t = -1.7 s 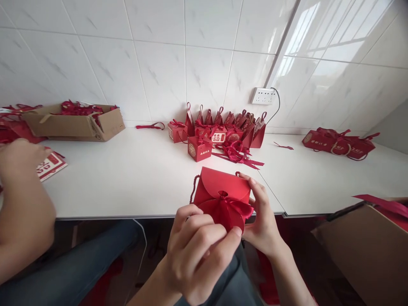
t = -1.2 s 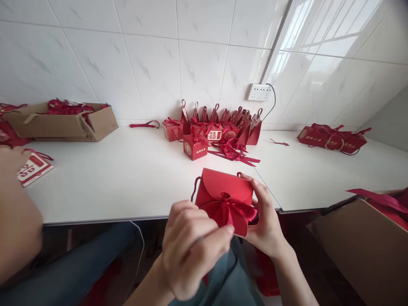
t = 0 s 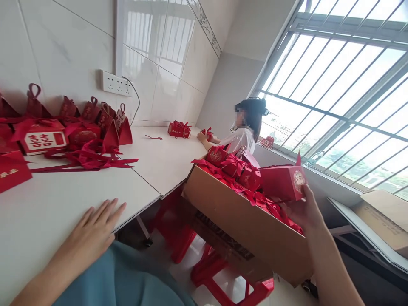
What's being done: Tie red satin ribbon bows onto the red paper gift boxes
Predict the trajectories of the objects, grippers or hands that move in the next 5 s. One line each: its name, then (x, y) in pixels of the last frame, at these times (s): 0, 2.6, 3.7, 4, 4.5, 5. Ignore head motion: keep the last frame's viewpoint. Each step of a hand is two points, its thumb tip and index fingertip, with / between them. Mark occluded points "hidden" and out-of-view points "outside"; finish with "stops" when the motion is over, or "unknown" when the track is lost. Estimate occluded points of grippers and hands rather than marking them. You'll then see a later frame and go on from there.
red gift box with gold emblem and ribbon bow: (11, 168) (11, 168) outside outside outside outside
left hand: (106, 225)/(126, 204) (131, 244)/(125, 218) outside outside outside outside
right hand: (299, 183)/(284, 185) (118, 213)/(118, 213) outside outside outside outside

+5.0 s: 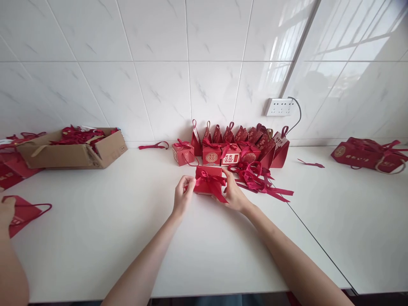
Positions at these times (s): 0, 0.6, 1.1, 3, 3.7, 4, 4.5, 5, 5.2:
red gift box with gold emblem and ribbon bow: (208, 181) (214, 178) (211, 181) (202, 189) (204, 189) stops
left hand: (195, 180)/(195, 184) (203, 187)/(202, 188) (191, 179)/(189, 184) (207, 188)/(194, 176) (208, 188)/(197, 177) (209, 188)/(197, 177) (212, 191)/(197, 176) (200, 184)/(196, 187) (198, 184)/(197, 190)
right hand: (214, 196)/(219, 168) (217, 191)/(226, 163) (217, 194)/(221, 166) (193, 212)/(197, 225) (216, 222)/(227, 232) (219, 202)/(230, 205) (216, 186)/(224, 188) (217, 182)/(222, 188) (218, 182)/(223, 188)

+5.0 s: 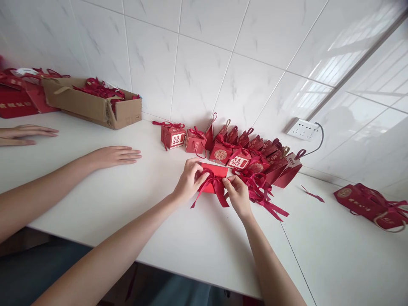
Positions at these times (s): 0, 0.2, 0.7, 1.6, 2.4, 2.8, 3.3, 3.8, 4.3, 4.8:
left hand: (206, 173)/(202, 175) (204, 172)/(201, 178) (205, 172)/(197, 179) (201, 170)/(193, 179) (206, 173)/(196, 182) (207, 177)/(198, 185) (200, 167)/(194, 176) (212, 180)/(208, 162) (212, 183)/(209, 165) (213, 182)/(208, 166)
right hand: (224, 177)/(225, 184) (225, 177)/(226, 185) (226, 175)/(228, 185) (228, 175)/(230, 186) (195, 197)/(196, 212) (210, 182)/(195, 192) (198, 191)/(199, 209) (196, 196)/(202, 213) (192, 205)/(199, 223) (223, 192)/(231, 200)

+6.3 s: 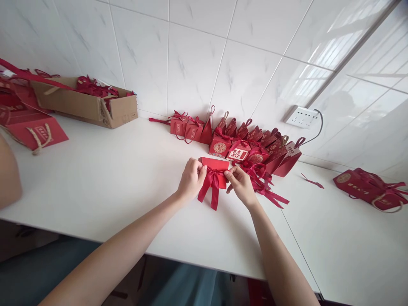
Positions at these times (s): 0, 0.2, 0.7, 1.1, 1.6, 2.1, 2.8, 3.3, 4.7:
left hand: (203, 167)/(201, 173) (202, 166)/(199, 173) (204, 166)/(199, 173) (204, 164)/(199, 172) (208, 167)/(200, 157) (215, 178)/(208, 156) (215, 178)/(207, 156) (217, 179)/(207, 153) (204, 165)/(200, 170)
right hand: (225, 170)/(229, 177) (226, 170)/(230, 177) (208, 185)/(216, 197) (198, 199)/(203, 207) (201, 208)/(205, 215) (202, 209)/(205, 216) (198, 216)/(201, 223) (219, 174)/(228, 183) (224, 169)/(226, 176)

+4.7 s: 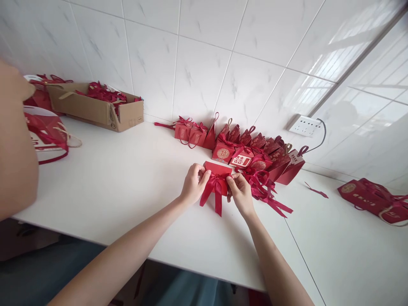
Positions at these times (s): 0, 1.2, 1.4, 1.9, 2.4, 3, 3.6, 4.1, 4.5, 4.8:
left hand: (208, 171)/(204, 176) (208, 170)/(206, 173) (208, 171)/(206, 174) (209, 173)/(206, 176) (207, 172)/(205, 175) (206, 170)/(205, 174) (206, 170)/(204, 174) (207, 169)/(205, 174) (205, 165)/(203, 171) (195, 159)/(198, 169)
right hand: (228, 176)/(229, 182) (228, 176)/(230, 183) (227, 178)/(229, 185) (227, 180)/(229, 185) (227, 178)/(228, 186) (228, 177)/(228, 185) (229, 176)/(229, 186) (230, 176)/(230, 186) (231, 174)/(231, 182) (246, 170)/(241, 179)

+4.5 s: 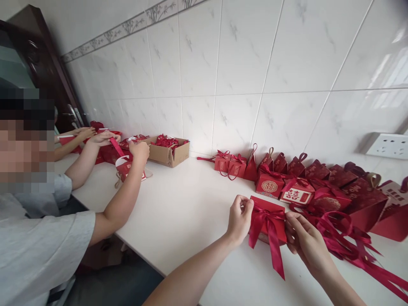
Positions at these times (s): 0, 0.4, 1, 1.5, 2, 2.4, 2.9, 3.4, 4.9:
red gift box with gold emblem and ribbon bow: (267, 221) (266, 223) (269, 224) (267, 217) (273, 217) (276, 219) (274, 218) (273, 219) (268, 219)
left hand: (251, 199)/(250, 205) (240, 192)/(244, 202) (250, 205)/(245, 197) (266, 221)/(251, 195) (269, 231)/(260, 193) (270, 234)/(262, 195) (261, 214)/(267, 203) (255, 207)/(259, 205) (217, 190)/(222, 188)
right hand: (286, 211)/(288, 222) (307, 208)/(302, 219) (290, 214)/(292, 223) (280, 213)/(284, 222) (284, 210)/(292, 220) (276, 217)/(288, 209) (272, 222)/(282, 203) (269, 223)/(280, 204) (271, 223)/(279, 205)

